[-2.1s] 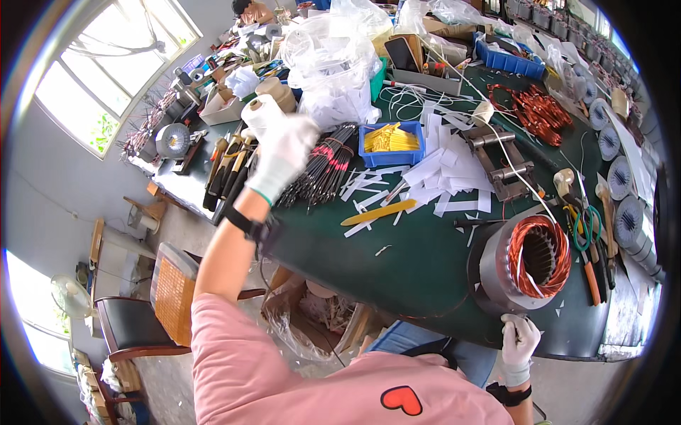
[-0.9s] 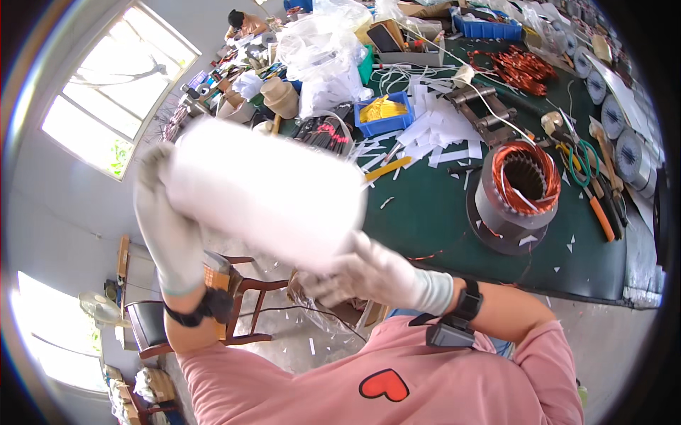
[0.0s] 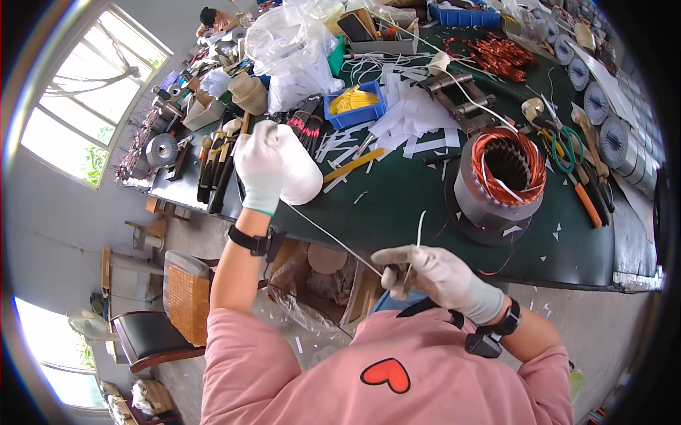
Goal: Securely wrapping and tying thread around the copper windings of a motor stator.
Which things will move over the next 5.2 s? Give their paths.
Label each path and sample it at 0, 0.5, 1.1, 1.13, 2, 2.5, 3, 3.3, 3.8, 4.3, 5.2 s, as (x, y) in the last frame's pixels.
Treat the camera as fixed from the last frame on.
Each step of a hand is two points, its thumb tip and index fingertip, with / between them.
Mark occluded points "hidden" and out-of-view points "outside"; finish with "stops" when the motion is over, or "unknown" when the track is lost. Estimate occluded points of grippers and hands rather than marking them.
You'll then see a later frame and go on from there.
length of white thread: (335, 240) (331, 233) (419, 271) (421, 264) (469, 275) (482, 290) (496, 282) (491, 284) (442, 240) (439, 239) (428, 255)
left hand: (272, 130)/(272, 127) (373, 304)/(376, 299) (327, 278)/(330, 274) (333, 275)/(335, 271) (492, 259)/(489, 257) (487, 270)/(488, 263) (487, 263)/(491, 254) (490, 263)/(492, 258) (500, 290)/(505, 279) (496, 286)/(503, 276) (460, 89)/(461, 89)
right hand: (418, 248)/(377, 258) (424, 250)/(382, 254) (570, 215)/(526, 200) (572, 223)/(529, 210) (470, 311)/(456, 300) (490, 272)/(483, 260) (512, 270)/(506, 269) (505, 276)/(499, 270) (511, 281)/(511, 269) (508, 280)/(507, 267) (520, 256)/(523, 253)

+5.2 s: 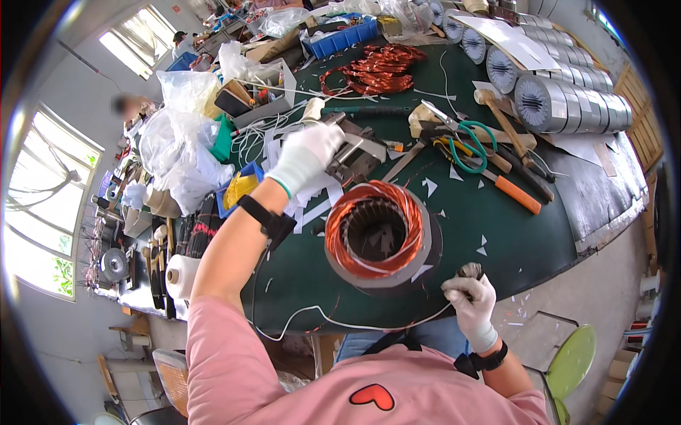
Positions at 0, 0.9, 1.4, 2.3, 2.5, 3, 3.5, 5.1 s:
length of white thread: (340, 323) (348, 321) (343, 325) (318, 356) (317, 354) (273, 344) (307, 369) (287, 358)
left hand: (334, 140)/(337, 138) (318, 141)/(321, 125) (401, 360)/(407, 351) (392, 394)/(401, 365) (273, 345)/(269, 324) (176, 268)/(176, 267) (167, 276)/(163, 276) (157, 277)/(164, 268)
right hand: (442, 292)/(447, 286) (446, 303)/(449, 297) (412, 362)/(411, 346) (390, 348)/(375, 331) (384, 343)/(358, 350) (356, 347)/(350, 356) (464, 362)/(459, 376) (606, 345)/(602, 340)

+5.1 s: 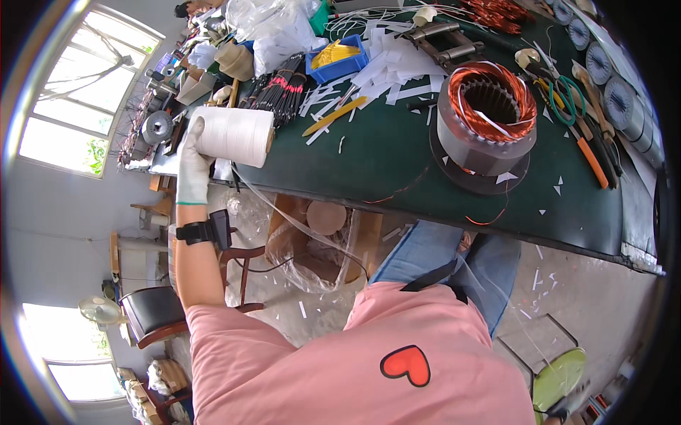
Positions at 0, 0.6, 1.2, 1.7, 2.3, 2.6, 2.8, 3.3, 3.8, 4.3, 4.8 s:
white thread spool: (232, 135) (248, 135) stops
length of white thread: (325, 240) (396, 220) (386, 254) (376, 217) (471, 276) (466, 248) (459, 238) (382, 223) (325, 216) (293, 241) (313, 231)
green-handled scissors: (562, 87) (562, 87) (562, 87) (562, 87) (562, 87) (562, 87) (560, 93) (466, 222) (342, 230) (304, 242) (307, 243)
left hand: (204, 120)/(212, 117) (242, 148)/(214, 141) (96, 272)/(118, 253) (232, 177)/(239, 174) (307, 173)/(295, 174) (297, 184)/(295, 185) (300, 205)/(301, 202) (304, 197)/(298, 198) (311, 207)/(311, 198) (285, 241)/(286, 234) (282, 235)/(280, 227)
right hand: (589, 376)/(587, 370) (579, 309)/(577, 301) (568, 280)/(562, 269) (554, 277)/(549, 261) (601, 198)/(597, 192) (574, 135)/(574, 127) (563, 99)/(564, 79) (481, 241)/(460, 206) (355, 238)/(346, 231) (323, 240)/(316, 252) (329, 241)/(308, 264)

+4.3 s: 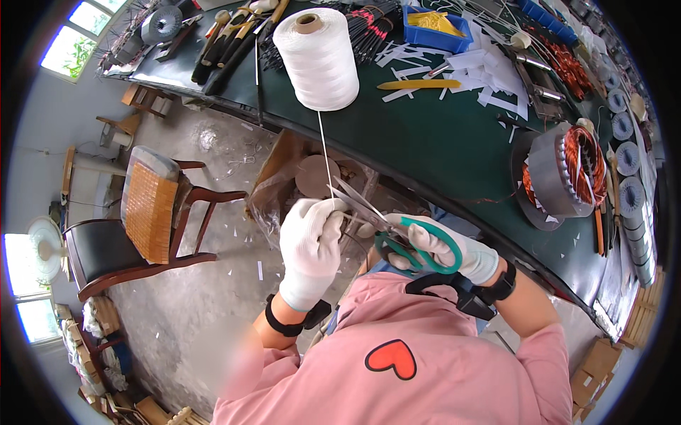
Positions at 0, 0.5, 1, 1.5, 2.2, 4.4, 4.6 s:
length of white thread: (349, 217) (383, 212) (422, 215) (395, 212) (478, 257) (531, 238) (543, 235)
green-handled scissors: (392, 229) (395, 236) (456, 277) (442, 234) (608, 198) (614, 206) (614, 206)
left hand: (332, 213)/(337, 204) (325, 202)/(331, 193) (358, 198)/(361, 187) (358, 217)/(364, 203) (387, 147)/(406, 121) (552, 234)/(546, 235) (547, 233)/(542, 234)
right hand: (408, 231)/(372, 237) (430, 237)/(368, 252) (499, 283)/(427, 274) (501, 252)/(407, 230) (619, 204)/(629, 193) outside (528, 416)/(536, 407)

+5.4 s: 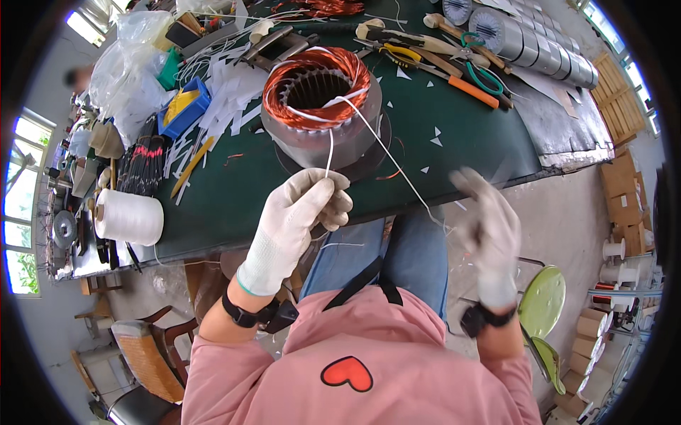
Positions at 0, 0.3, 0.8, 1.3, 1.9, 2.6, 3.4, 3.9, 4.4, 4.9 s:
length of white thread: (399, 168) (399, 154) (450, 160) (407, 169) (349, 172) (380, 170) (336, 166) (343, 167) (352, 166) (354, 163)
thin metal lacing needle: hidden hidden hidden hidden hidden (425, 201) (332, 213) (342, 209) (352, 205) hidden
left hand: (325, 178)/(341, 185) (307, 195)/(323, 195) (311, 172)/(327, 172) (313, 173)/(327, 173) (321, 238)/(343, 246) (313, 221)/(307, 182) (333, 219)/(337, 201) (352, 253)/(326, 239) (306, 213)/(278, 207) (349, 215)/(362, 201)
right hand: (477, 197)/(463, 181) (461, 238)/(445, 222) (578, 307)/(571, 306) (521, 218)/(516, 211) (368, 245)/(366, 235) (413, 217)/(403, 228) (344, 232)/(335, 223) (358, 224)/(357, 229) (359, 226)/(365, 232) (384, 201)/(372, 242)

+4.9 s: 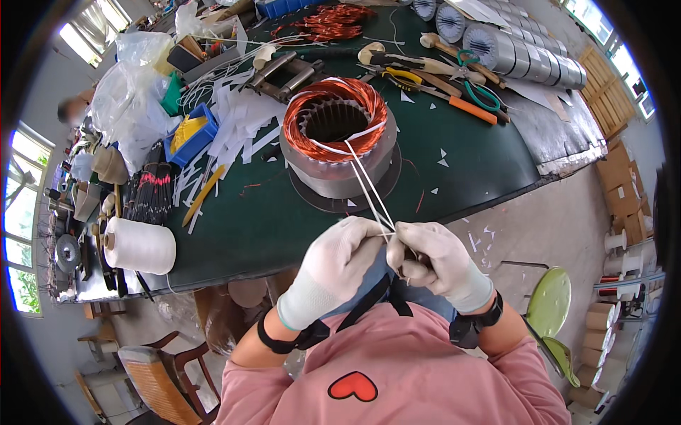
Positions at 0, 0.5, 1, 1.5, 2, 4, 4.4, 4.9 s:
length of white thread: (371, 191) (379, 185) (374, 178) (357, 194) (395, 183) (331, 173) (425, 204) (377, 217)
left hand: (369, 240)/(380, 226) (372, 250)/(380, 224) (380, 244)/(381, 224) (349, 216)/(364, 222) (353, 226)/(364, 203) (313, 137)/(328, 134) (345, 156)/(361, 147) (360, 152)/(370, 146)
right hand: (402, 225)/(393, 264) (391, 239)/(386, 247) (391, 227)/(381, 237) (464, 271)/(448, 271) (425, 205)/(403, 222) (362, 179)/(358, 194) (515, 298)/(511, 276) (565, 280)/(565, 259)

